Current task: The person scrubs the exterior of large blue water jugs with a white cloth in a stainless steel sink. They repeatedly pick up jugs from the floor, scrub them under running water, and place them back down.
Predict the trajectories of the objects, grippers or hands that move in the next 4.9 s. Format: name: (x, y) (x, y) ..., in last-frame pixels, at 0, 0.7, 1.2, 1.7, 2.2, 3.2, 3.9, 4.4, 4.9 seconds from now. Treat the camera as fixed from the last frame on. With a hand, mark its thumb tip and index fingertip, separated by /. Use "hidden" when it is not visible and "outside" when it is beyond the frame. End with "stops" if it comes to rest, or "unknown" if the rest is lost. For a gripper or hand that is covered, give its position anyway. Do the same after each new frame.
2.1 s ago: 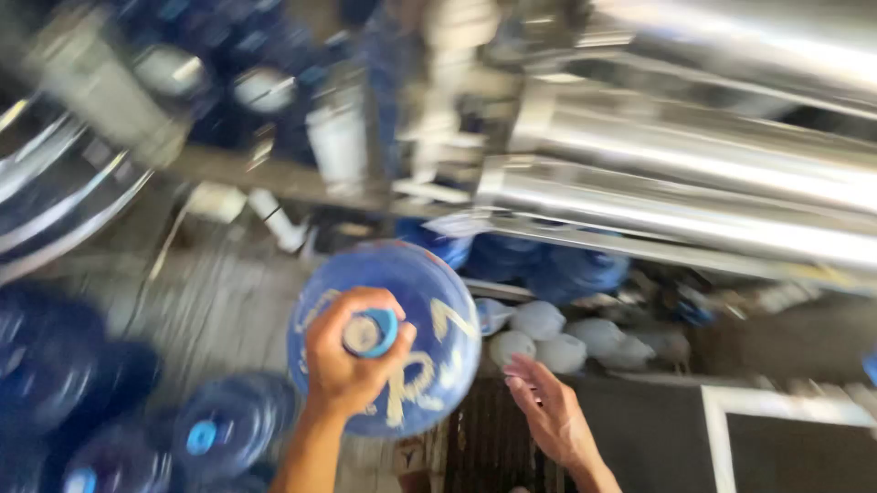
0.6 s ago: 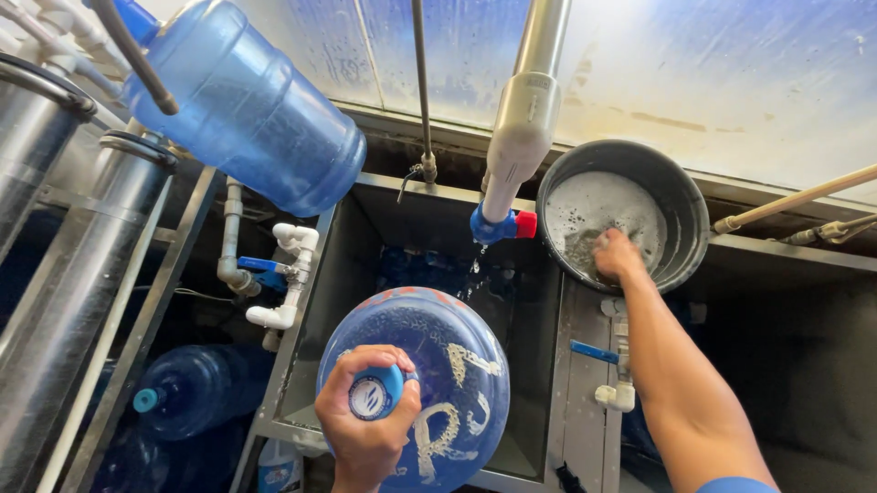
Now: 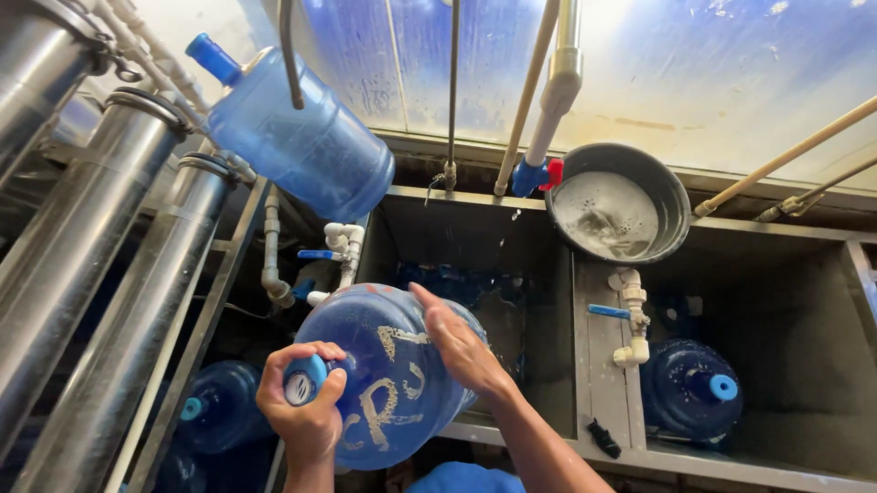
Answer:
blue water jug with white painted letters: (388, 374) (324, 400) (305, 403) (303, 402) (293, 404) (301, 396) (310, 393) (306, 402) (320, 369)
small white cloth: hidden hidden hidden hidden (257, 364) hidden hidden hidden (275, 391)
left hand: (344, 368)/(317, 355) (267, 425)/(241, 408) (199, 431)/(169, 426) (227, 448)/(195, 431) (209, 448)/(177, 432) (174, 441)/(159, 431) (173, 431)/(159, 430) (193, 431)/(172, 424) (222, 419)/(210, 405)
right hand: (431, 311)/(413, 286) (355, 360)/(358, 319) (399, 336)/(414, 311) (366, 319)/(364, 305) (255, 394)/(258, 342) (393, 328)/(409, 300) (387, 333)/(405, 299) (305, 345)/(306, 315) (259, 421)/(294, 355)

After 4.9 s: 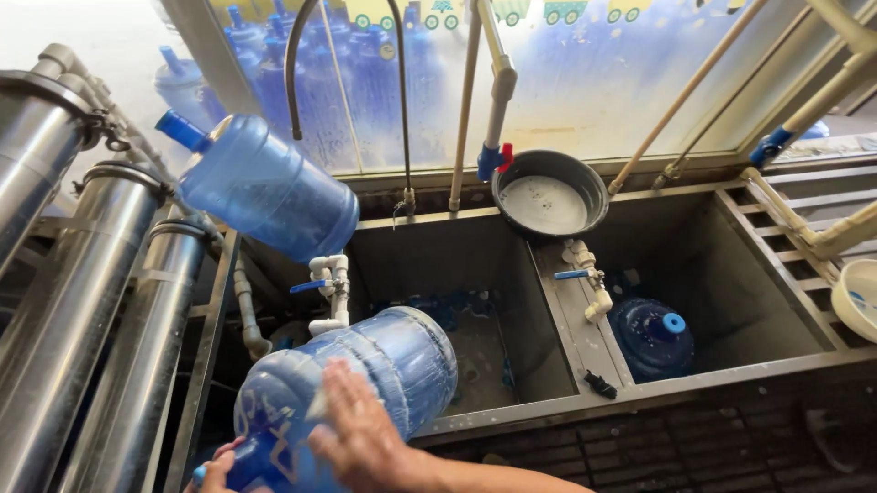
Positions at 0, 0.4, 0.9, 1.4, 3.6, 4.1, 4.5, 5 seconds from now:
small white cloth: (319, 403) hidden hidden hidden (324, 376) hidden hidden hidden
left hand: (254, 469)/(239, 457) (267, 455)/(236, 453) (260, 443)/(239, 452) (271, 456)/(242, 440) unknown
right hand: (313, 432)/(328, 368) (355, 336)/(348, 333) (308, 425)/(296, 377) (393, 343)/(408, 319) (315, 427)/(328, 369) (413, 354)/(434, 330) (299, 418)/(284, 404) (393, 376)/(406, 340)

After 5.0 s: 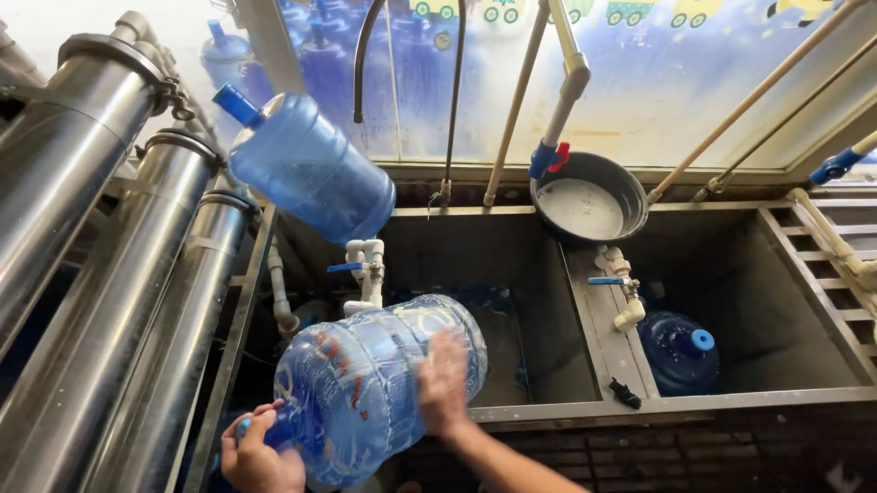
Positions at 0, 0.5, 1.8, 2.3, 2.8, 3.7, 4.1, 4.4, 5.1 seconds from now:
blue water jug with white painted letters: (377, 386) (377, 387) hidden hidden hidden (437, 338) (473, 304) (494, 297) (505, 299)
small white cloth: hidden hidden hidden hidden (573, 363) (512, 229) (536, 364) (540, 376) (590, 460)
left hand: (272, 414)/(255, 416) (327, 426)/(300, 414) unknown
right hand: (426, 361)/(440, 327) (385, 312)/(371, 312) (498, 351)/(482, 364) (559, 356)/(546, 380) (570, 357)/(558, 371) (505, 235)/(503, 221) (532, 360)/(527, 363) (539, 368)/(533, 367) (602, 455)/(584, 446)

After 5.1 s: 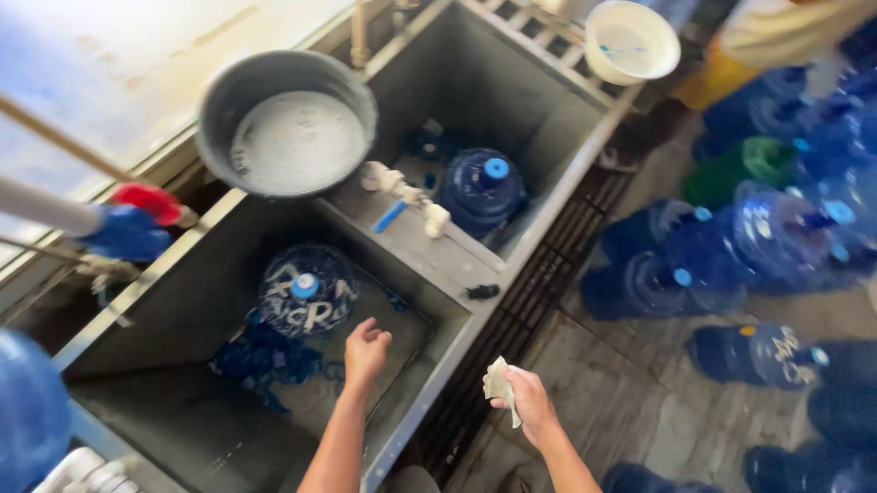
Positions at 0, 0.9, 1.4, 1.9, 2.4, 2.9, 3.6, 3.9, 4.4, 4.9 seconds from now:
dented blue water jug: hidden outside outside outside outside outside outside outside (324, 460) outside
small white cloth: (500, 385) outside outside outside outside (761, 479) (464, 372) (373, 258) (333, 158) (319, 242)
left hand: (385, 338)/(373, 322) outside outside outside outside outside outside outside (355, 461)/(318, 480) outside
right hand: (505, 373)/(487, 375) outside outside outside outside (766, 476)/(744, 472) (466, 375)/(446, 381) (369, 256)/(364, 263) (327, 174)/(338, 149) (309, 249)/(297, 246)

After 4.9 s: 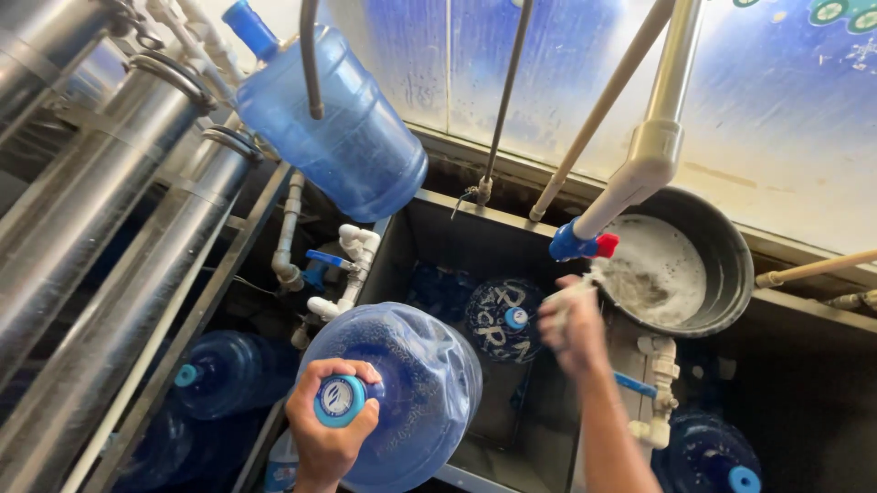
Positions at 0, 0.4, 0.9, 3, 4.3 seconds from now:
dented blue water jug: (389, 394) (339, 408) (315, 415) (307, 375) (269, 410)
small white cloth: (573, 299) (524, 323) (476, 346) hidden hidden
left hand: (376, 398)/(357, 379) (255, 426)/(240, 399) (199, 438)/(174, 410) (114, 387)/(140, 366) (121, 442)/(103, 428)
right hand: (564, 293)/(560, 281) (443, 352)/(448, 335) (465, 374)/(463, 351) (425, 359)/(453, 337) (423, 366)/(444, 335)

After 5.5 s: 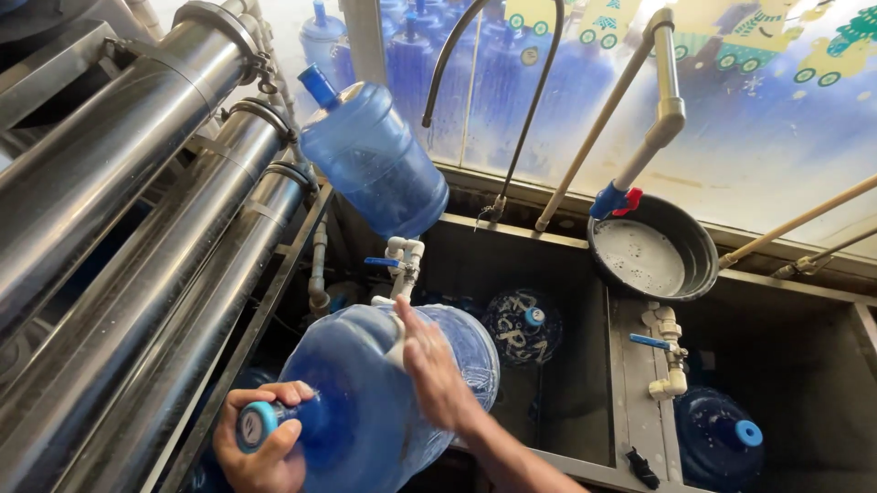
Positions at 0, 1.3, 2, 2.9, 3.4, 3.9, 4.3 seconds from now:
dented blue water jug: (381, 394) (388, 394) (379, 387) (382, 383) (396, 375) (386, 375) (388, 377)
left hand: (298, 428)/(272, 404) (329, 409)/(307, 388) (317, 401)/(299, 381) (352, 367)/(334, 355) (352, 360)/(335, 349) (317, 360)/(299, 348) (367, 362)/(347, 347)
right hand: (412, 341)/(403, 295) (402, 336)/(393, 302) (422, 302)/(405, 293) (379, 309)/(390, 270) (397, 329)/(413, 282) (486, 339)/(493, 319) (395, 386)/(399, 334)

